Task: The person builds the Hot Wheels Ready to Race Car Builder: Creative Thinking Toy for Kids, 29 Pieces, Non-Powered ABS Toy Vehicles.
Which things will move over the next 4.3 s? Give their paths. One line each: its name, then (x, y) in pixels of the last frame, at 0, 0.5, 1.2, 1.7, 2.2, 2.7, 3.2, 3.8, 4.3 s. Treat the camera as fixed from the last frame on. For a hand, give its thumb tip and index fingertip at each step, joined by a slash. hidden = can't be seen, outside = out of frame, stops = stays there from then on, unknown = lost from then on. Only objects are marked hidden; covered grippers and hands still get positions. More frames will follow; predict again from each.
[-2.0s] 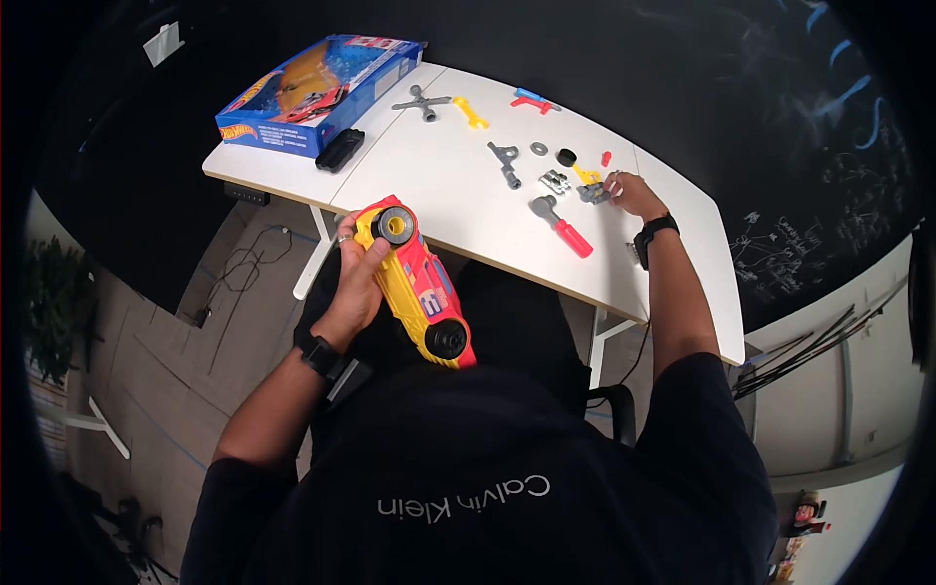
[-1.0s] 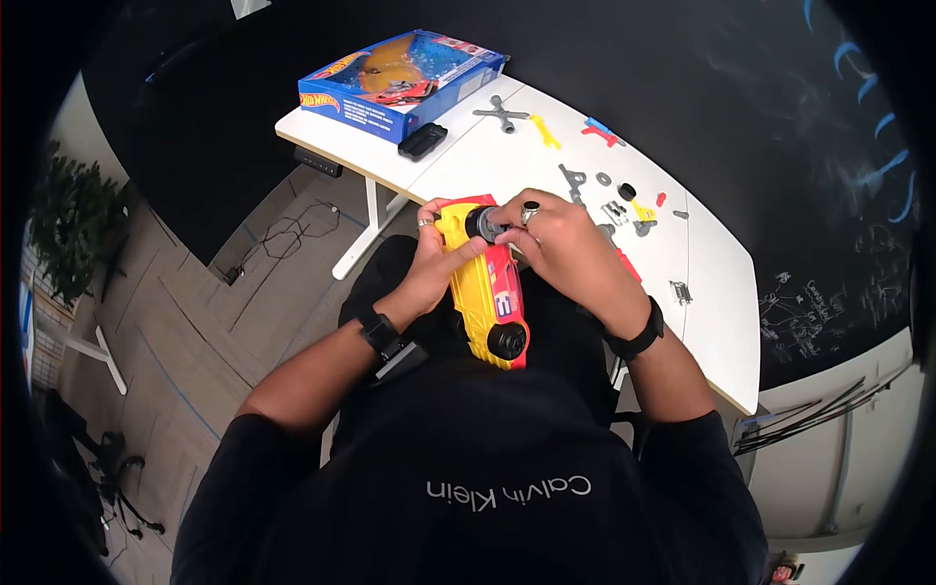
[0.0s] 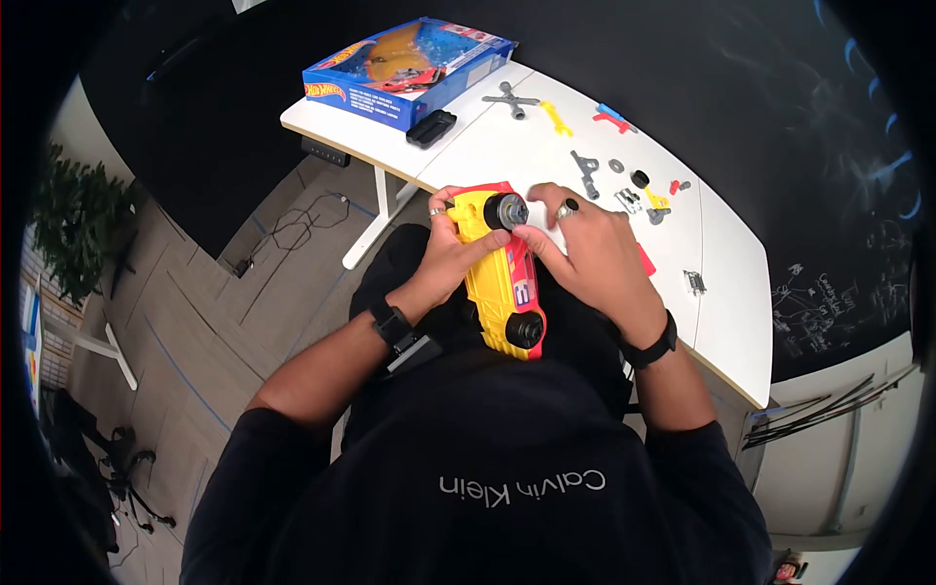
red and yellow toy car: (500, 272) (503, 273) (515, 270) (561, 264) (556, 255) (548, 251) (540, 222) (492, 228) (485, 237)
large gray wheel bolt: (515, 211) (517, 213) (542, 225) (596, 239) (582, 232) (567, 230) (585, 197) hidden hidden
black toy wheel: (639, 178) (639, 178) (639, 178) (639, 178) (639, 178) (639, 178) (639, 178) (639, 178) (637, 153)
left hand: (506, 227)/(467, 188) (509, 233)/(470, 190) (535, 245)/(489, 184) (579, 262)/(545, 193) (566, 244)/(533, 189) (554, 241)/(520, 185) (509, 164)/(499, 148) (472, 188)/(503, 196) (500, 203)/(495, 187)
right hand: (537, 225)/(540, 205) (533, 231)/(539, 217) (551, 227)/(560, 231) (598, 236)/(605, 269) (603, 249)/(598, 230) (584, 246)/(583, 228) (558, 242)/(551, 231) (659, 167)/(656, 165) (633, 156)/(638, 142)

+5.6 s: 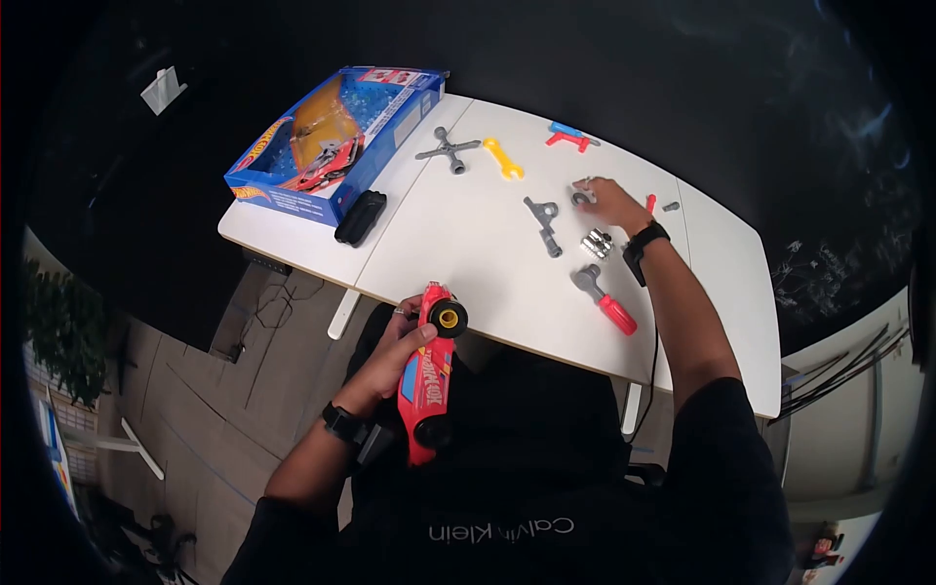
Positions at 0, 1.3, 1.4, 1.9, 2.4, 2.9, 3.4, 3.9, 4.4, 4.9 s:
gray wheel rim ring: (581, 197) (448, 318) (453, 322) (449, 327) (453, 320) (448, 322) (451, 320) (453, 316) (457, 317) (462, 324)
large gray wheel bolt: (631, 253) (631, 253) (631, 253) (631, 253) (631, 253) (631, 253) (640, 243) (455, 329) stops
left hand: (431, 322)/(433, 297) (435, 321)/(433, 294) (442, 329)/(433, 295) (455, 341)/(434, 299) (455, 344)/(429, 299) (446, 331)/(431, 294) (447, 329)/(425, 288) (446, 331)/(426, 293) (444, 333)/(428, 291) (450, 342)/(432, 293)
right hand: (581, 202)/(576, 183) (450, 312)/(449, 301) (451, 305)/(462, 302) (437, 312)/(473, 307) (432, 323)/(461, 302) (627, 224)/(633, 218) (643, 245)/(637, 236) (482, 350)/(476, 327) (459, 335)/(459, 318) (470, 332)/(467, 312)

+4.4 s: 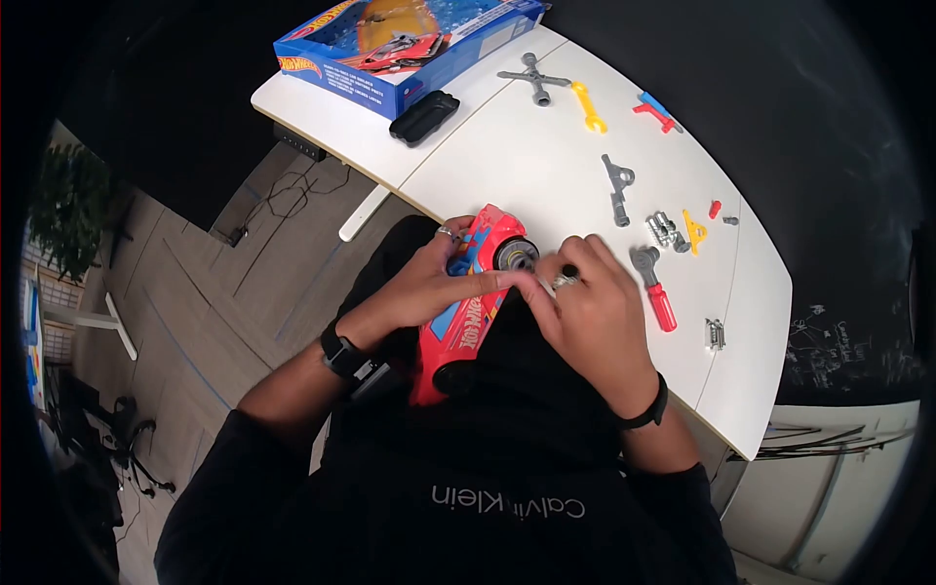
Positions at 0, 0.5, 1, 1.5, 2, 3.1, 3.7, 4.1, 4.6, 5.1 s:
red and yellow toy car: (465, 307) (468, 309) (469, 308) (468, 308) (468, 307) (477, 193) (467, 215) (453, 211) stops
black toy wheel: (515, 259) (519, 267) (520, 269) (518, 269) (506, 258) (529, 71) hidden hidden hidden hidden
gray wheel rim ring: (516, 259) (522, 268) (523, 270) (519, 269) hidden (536, 74) hidden hidden hidden hidden
large gray wheel bolt: (522, 263) (527, 270) (531, 273) (528, 271) hidden (538, 75) hidden hidden hidden hidden
chrome engine with two holes: (663, 230) (663, 230) (663, 230) (663, 230) (663, 230) (663, 230) (664, 223) (667, 215) (514, 265) (479, 263)
left hand: (502, 273)/(487, 218) (507, 287)/(493, 223) (504, 301)/(496, 225) (500, 300)/(498, 226) (502, 287)/(491, 219) (393, 260)/(428, 194) (457, 235)/(462, 198) (434, 212)/(455, 183) (479, 263)/(456, 194) (450, 257)/(437, 206)
right hand: (527, 283)/(534, 264) (539, 284)/(545, 260) (542, 287)/(555, 284) (547, 292)/(540, 266) (535, 279)/(523, 248) (516, 325)/(550, 242) (661, 233)/(670, 217) (661, 218)/(674, 204) (507, 298)/(535, 244) (571, 312)/(598, 251)

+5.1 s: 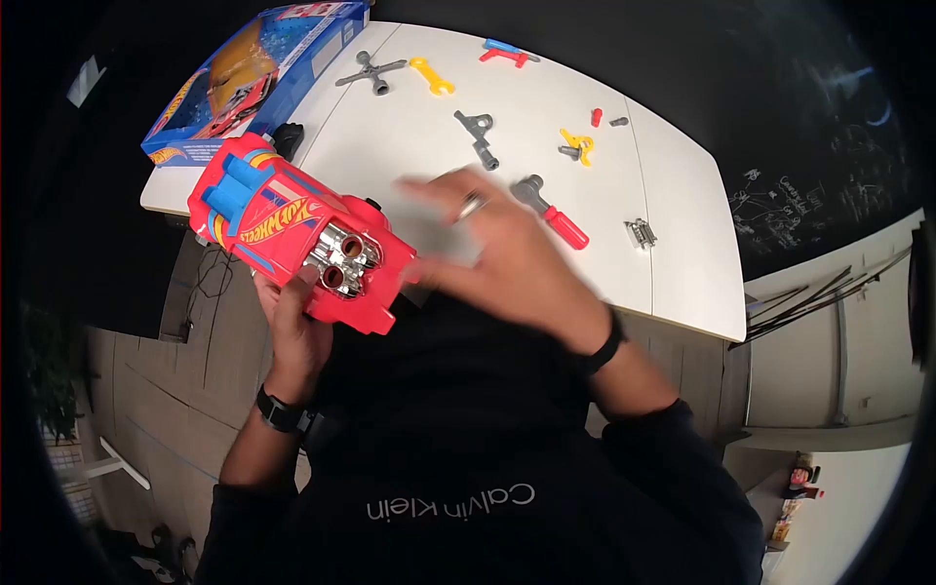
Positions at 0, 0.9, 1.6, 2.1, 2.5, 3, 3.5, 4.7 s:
chrome engine with two holes: (342, 260) (362, 270) (369, 265) (362, 262) (362, 264) (359, 259) (368, 262) (372, 264)
small gray screw: (619, 121) (620, 121) (596, 91) (379, 237) (380, 250) (368, 248) (385, 247) (394, 251)
left hand: (306, 266)/(288, 226) (327, 273)/(297, 230) (334, 269)/(294, 231) (333, 262)/(282, 220) (335, 264)/(279, 220) (334, 259)/(279, 218) (342, 261)/(291, 218) (353, 265)/(284, 219)
right hand: (410, 266)/(417, 198) (637, 135)/(624, 109) (602, 95)/(605, 91) (408, 255)/(394, 232) (393, 255)/(392, 241) (365, 263)/(381, 233) (394, 258)/(385, 230) (479, 169)/(489, 153)

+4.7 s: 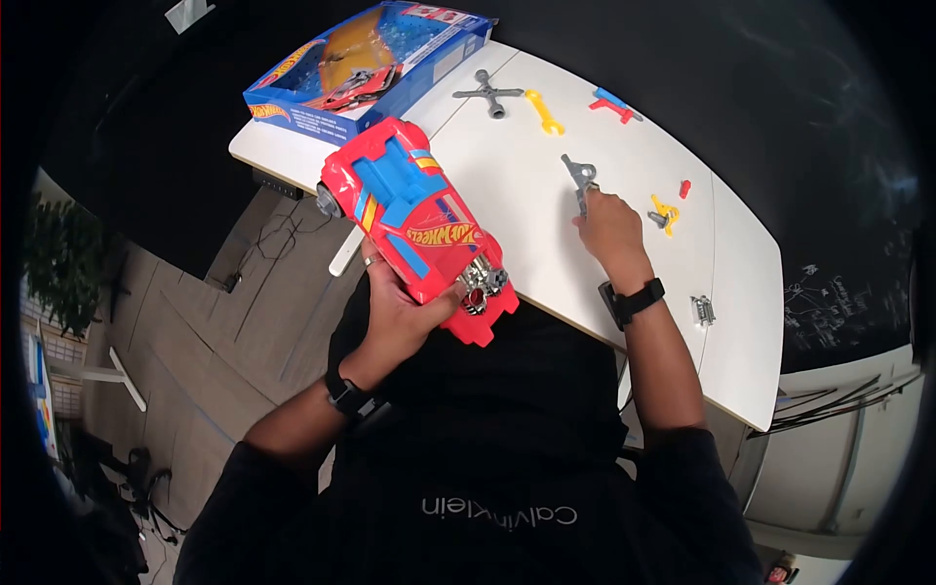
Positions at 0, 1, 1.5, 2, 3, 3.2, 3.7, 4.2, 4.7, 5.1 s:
red and yellow toy car: (418, 231) (408, 228) (405, 229) (411, 229) (401, 226) (399, 227) (390, 225) (400, 223) (451, 261) (456, 292)
large gray wheel bolt: (325, 200) (316, 204) (316, 203) (320, 201) (307, 207) (305, 207) (293, 219) (299, 222) hidden hidden
black toy wheel: hidden hidden hidden hidden hidden hidden hidden hidden (478, 161) (475, 207)
large gray wheel bolt: hidden hidden hidden hidden hidden hidden hidden hidden (484, 161) (482, 207)
chrome engine with two holes: (478, 285) (464, 271) (466, 270) (472, 273) (466, 269) (466, 269) (468, 268) (471, 271) (475, 331) (466, 377)
small gray screw: (497, 278) hidden hidden hidden hidden hidden (485, 260) (489, 303) (493, 340) (475, 384)
small gray screw: (582, 208) (467, 280) (474, 277) (473, 280) (471, 285) (470, 283) (468, 283) (478, 291) (467, 349) (451, 383)
left hand: (459, 281)/(401, 217) (446, 263)/(397, 221) (445, 264)/(399, 215) (447, 267)/(402, 219) (448, 272)/(394, 222) (450, 272)/(394, 223) (452, 276)/(389, 222) (455, 277)/(386, 219) (414, 265)/(431, 231) (413, 266)/(437, 242)
right hand: (578, 217)/(590, 204) (506, 281)/(481, 276) (483, 286)/(484, 260) (476, 296)/(487, 266) (471, 298)/(476, 271) (476, 290)/(474, 272) (471, 292)/(481, 279) (475, 310)/(489, 278) (675, 202)/(690, 207) (705, 181)/(702, 189)

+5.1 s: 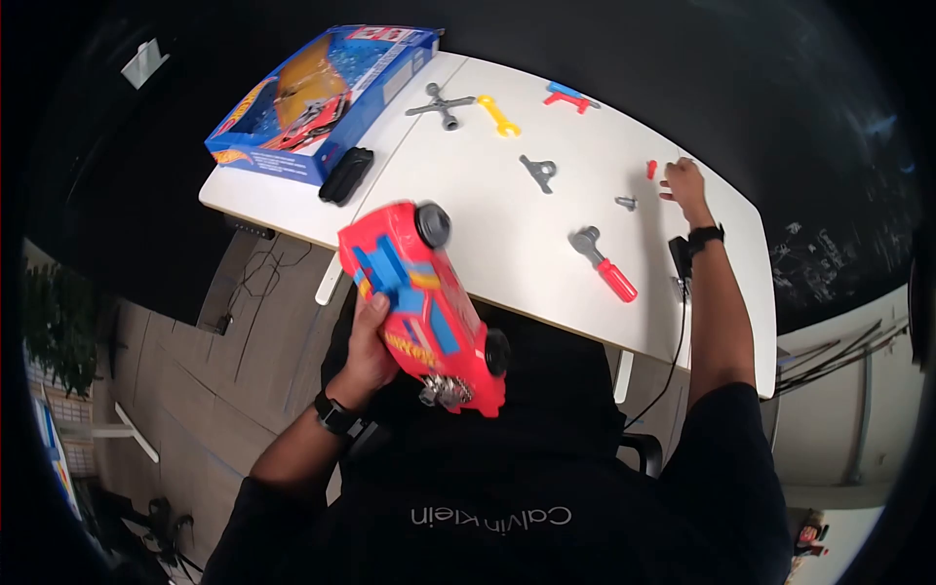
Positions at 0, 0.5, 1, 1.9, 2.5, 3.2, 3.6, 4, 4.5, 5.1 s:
red and yellow toy car: (424, 310) (414, 328) (413, 332) (419, 325) (415, 331) (418, 320) (374, 315) (392, 326) (413, 322) (405, 334)
large gray wheel bolt: hidden hidden hidden (348, 293) (353, 299) (322, 298) (303, 298) (311, 282) (351, 262) (346, 273)
black toy wheel: (430, 225) (418, 280) (406, 271) hidden hidden (439, 282) (373, 231) (413, 248) (457, 258) (460, 278)
gray wheel rim ring: (433, 224) (421, 280) (409, 272) hidden hidden (441, 282) hidden hidden hidden hidden
large gray wheel bolt: (437, 224) (425, 282) (412, 271) (453, 244) (450, 260) (446, 282) (437, 261) (429, 243) (475, 258) (476, 279)
chrome engine with two holes: (445, 390) (427, 403) (426, 405) (452, 391) (446, 397) (436, 402) hidden hidden hidden hidden
yellow bracket with ring: (627, 189) (616, 174) (643, 235) (647, 245) (647, 245) (647, 245) (647, 245) (655, 242) (669, 192) (382, 243)
chrome exhaust pipes: hidden hidden hidden (479, 312) (408, 291) (386, 289) hidden hidden hidden hidden
left hand: (378, 291)/(400, 264) (355, 283)/(390, 266) (348, 283)/(386, 264) (386, 279)/(399, 267) (392, 289)/(395, 270) (459, 375)/(367, 244) (366, 313)/(364, 258) (339, 289)/(385, 261) (375, 273)/(402, 267) (375, 285)/(400, 267)
right hand: (668, 158)/(667, 167) (611, 168)/(610, 167) (647, 238)/(649, 230) (470, 333)/(484, 292) (420, 301)/(422, 271) (392, 305)/(432, 250) (563, 233)/(563, 225) (646, 248)/(648, 235) (653, 193)/(655, 189) (394, 251)/(408, 228)

